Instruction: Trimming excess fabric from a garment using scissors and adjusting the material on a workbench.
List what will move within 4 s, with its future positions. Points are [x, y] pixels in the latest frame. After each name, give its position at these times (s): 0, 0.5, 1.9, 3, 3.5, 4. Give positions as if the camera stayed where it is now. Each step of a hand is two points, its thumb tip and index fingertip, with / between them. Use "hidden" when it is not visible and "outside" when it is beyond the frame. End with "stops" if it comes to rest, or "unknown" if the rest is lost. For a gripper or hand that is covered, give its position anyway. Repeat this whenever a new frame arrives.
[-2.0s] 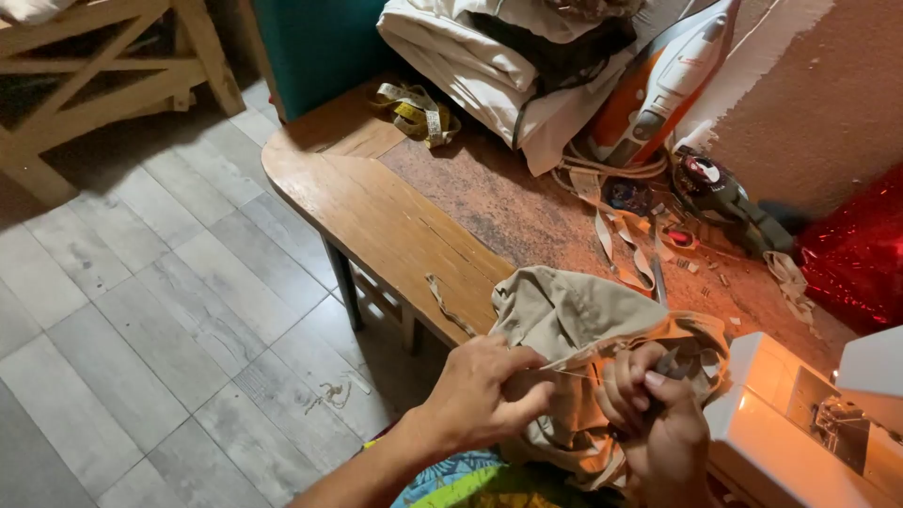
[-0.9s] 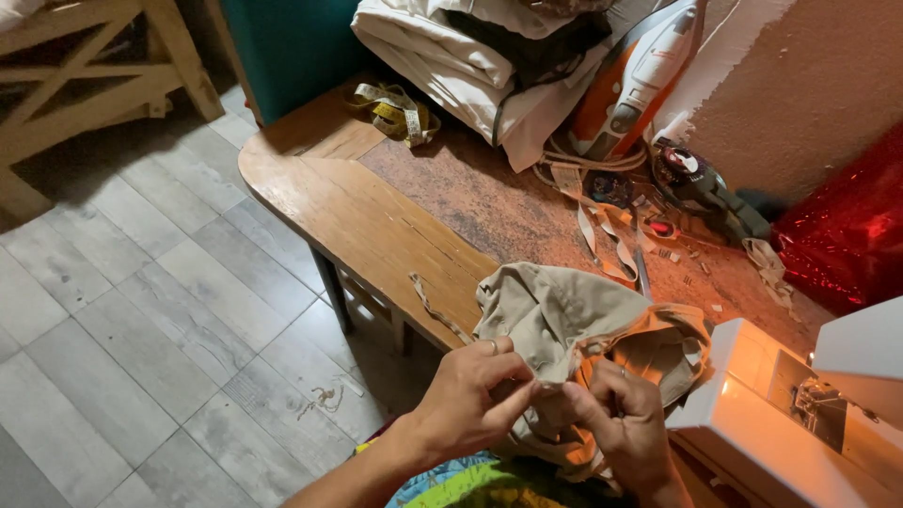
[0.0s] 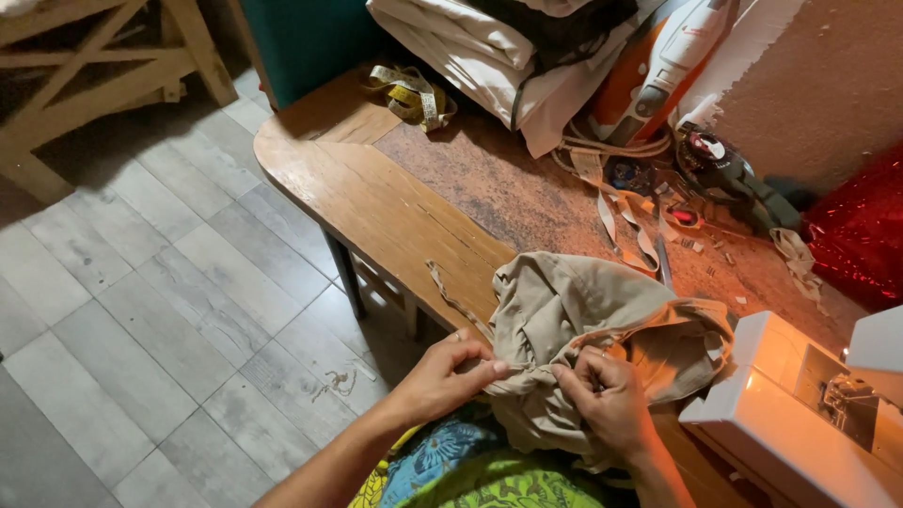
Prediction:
left hand: [506, 367]/[493, 379] [468, 378]/[464, 382] [477, 387]/[474, 398] [557, 420]/[550, 367] [566, 387]/[552, 392] [522, 371]/[509, 383]
right hand: [554, 369]/[595, 395] [551, 371]/[592, 396] [547, 381]/[582, 403] [580, 387]/[585, 413] [568, 378]/[609, 402] [567, 357]/[608, 381]

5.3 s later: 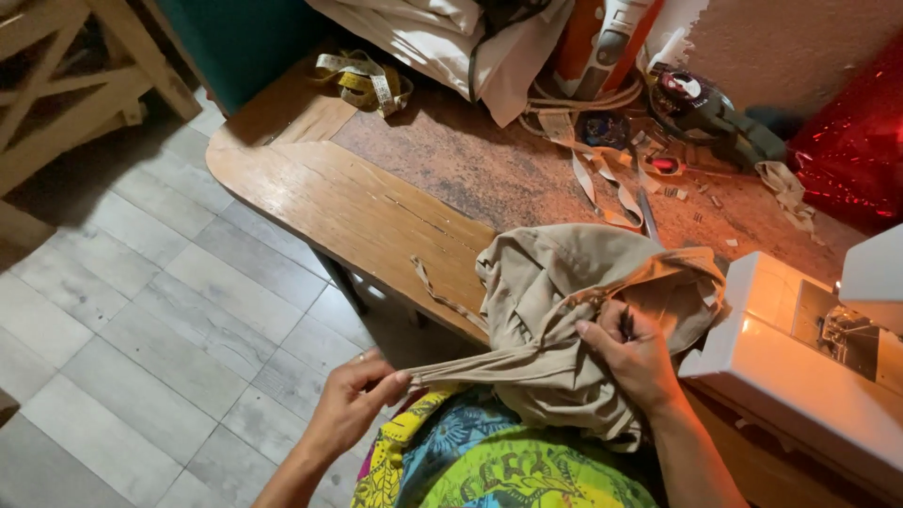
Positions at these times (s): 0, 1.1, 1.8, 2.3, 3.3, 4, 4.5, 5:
small black thread snips: [625, 325] hidden hidden [578, 368] [587, 392] [581, 397] [585, 401] [620, 365]
left hand: [407, 371]/[407, 396] [544, 359]/[518, 372] [514, 375]/[500, 355] [516, 349]/[508, 354] [546, 387]/[546, 383] stops
right hand: [580, 326]/[620, 343] [651, 312]/[688, 354] [849, 463]/[827, 425] [535, 367]/[527, 333] [561, 379]/[564, 354] [555, 373]/[555, 359] [557, 376]/[555, 365] [583, 353]/[587, 353]

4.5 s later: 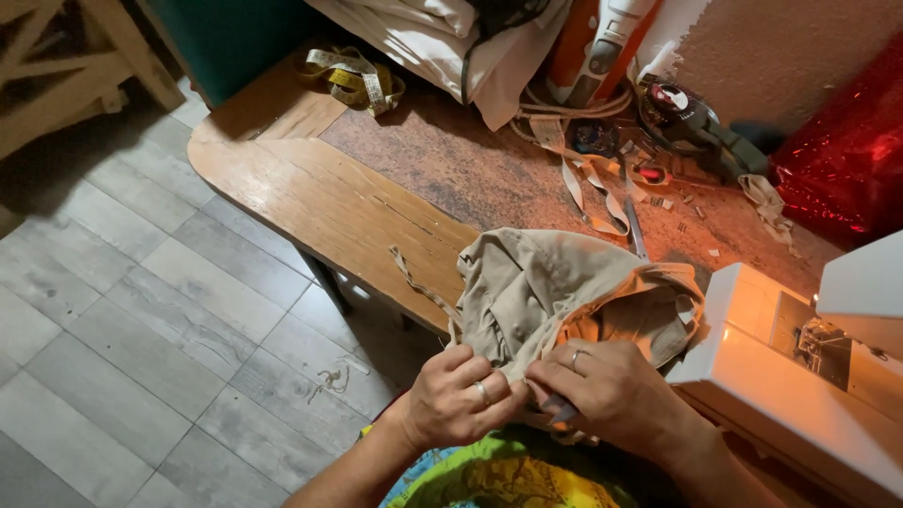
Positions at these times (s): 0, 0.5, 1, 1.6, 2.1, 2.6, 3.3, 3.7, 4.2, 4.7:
beige garment: [571, 317] [572, 320] [575, 316] [572, 328] [564, 331] [566, 333] [560, 327] [563, 328] [563, 328] [568, 338]
small black thread snips: [560, 409] [595, 374] [564, 406] [787, 459] hidden hidden hidden [693, 440] hidden hidden
left hand: [523, 394]/[521, 384] [522, 395]/[520, 390] [531, 395]/[524, 391] [499, 358]/[486, 359] [459, 357]/[454, 358] [405, 365]/[407, 361] [377, 377]/[408, 362] [398, 355]/[403, 358] [423, 383]/[427, 358] [422, 379]/[417, 352]
right hand: [533, 384]/[532, 373] [560, 362]/[564, 361] [538, 385]/[538, 375] [727, 445]/[715, 438] unknown

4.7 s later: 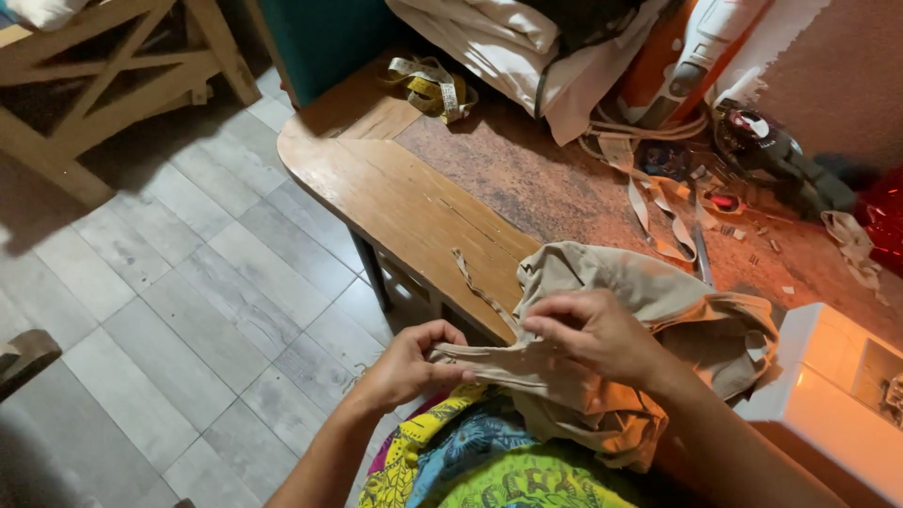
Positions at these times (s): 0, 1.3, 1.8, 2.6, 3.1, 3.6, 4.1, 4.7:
beige garment: [628, 356] [629, 357] [635, 359] [782, 220] [797, 237] [882, 115] [540, 249] [533, 256]
left hand: [473, 379]/[470, 352] outside [577, 349]/[601, 307] [737, 186]/[721, 222] [747, 260]/[746, 242] outside [464, 273]/[463, 268] [552, 350]/[515, 367]
right hand: [533, 326]/[522, 327] [745, 366]/[741, 333] [706, 388]/[683, 382] outside outside outside [634, 356]/[629, 347] [604, 404]/[597, 397]

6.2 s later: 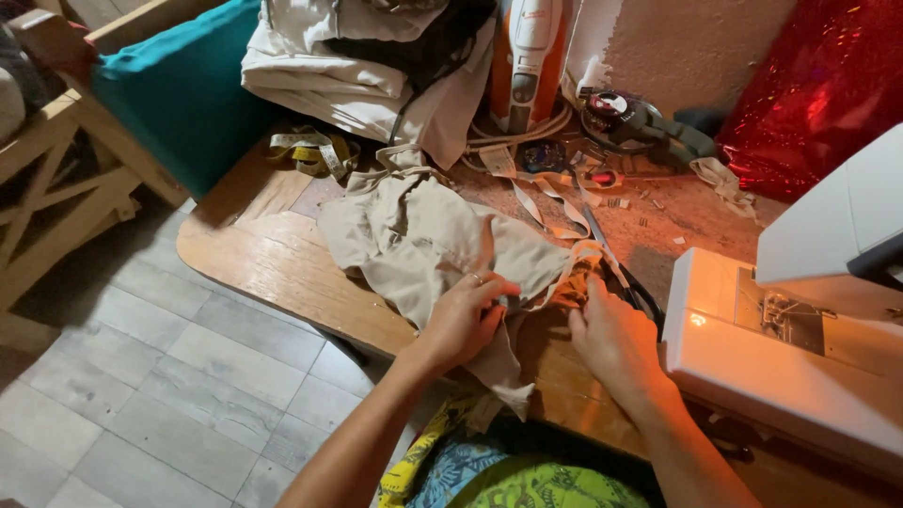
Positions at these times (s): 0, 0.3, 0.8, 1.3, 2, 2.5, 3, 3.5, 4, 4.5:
left hand: [504, 308]/[515, 291] [505, 314]/[509, 288] [529, 287]/[515, 284] [525, 298]/[510, 294] [530, 285]/[514, 282] [531, 278]/[520, 290] [523, 284]/[529, 286] [522, 297]/[527, 281] [524, 287]/[518, 275] [548, 316]/[570, 270]
right hand: [574, 314]/[583, 299] [546, 316]/[553, 316] [530, 274]/[533, 287] [531, 300]/[532, 297] [537, 301]/[548, 291] [529, 301]/[545, 290] [538, 303]/[545, 288] [533, 305]/[546, 286] [527, 300]/[550, 290] [532, 297]/[564, 294]

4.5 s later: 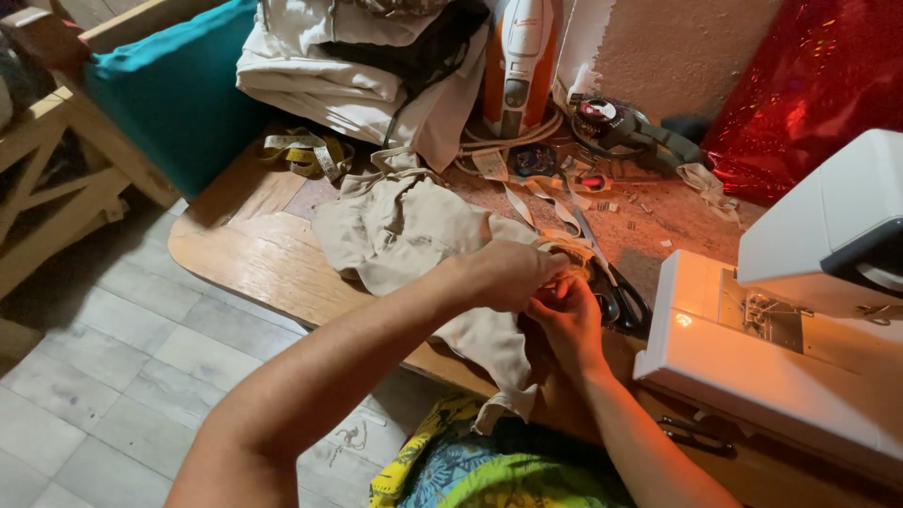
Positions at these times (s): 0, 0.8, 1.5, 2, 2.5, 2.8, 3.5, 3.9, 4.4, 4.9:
beige garment: [433, 254] [438, 274] [454, 269] [450, 265] [450, 268] [448, 269] [448, 266] [446, 270] [449, 264] [454, 263]
left hand: [539, 315]/[560, 270] [502, 293]/[507, 287] [520, 289]/[534, 287] [501, 294]/[511, 288] [508, 310]/[514, 297] [510, 317]/[519, 296] [516, 315]/[520, 296] [524, 309]/[525, 293] [555, 279]/[566, 270] [541, 338]/[535, 337]
right hand: [523, 297]/[554, 295] [514, 364]/[510, 341] [544, 373]/[561, 342] [522, 328]/[527, 321] [524, 337]/[533, 314] [526, 332]/[530, 324] [528, 330]/[539, 329] [530, 323]/[533, 324] [539, 351]/[546, 341] [546, 360]/[554, 350]

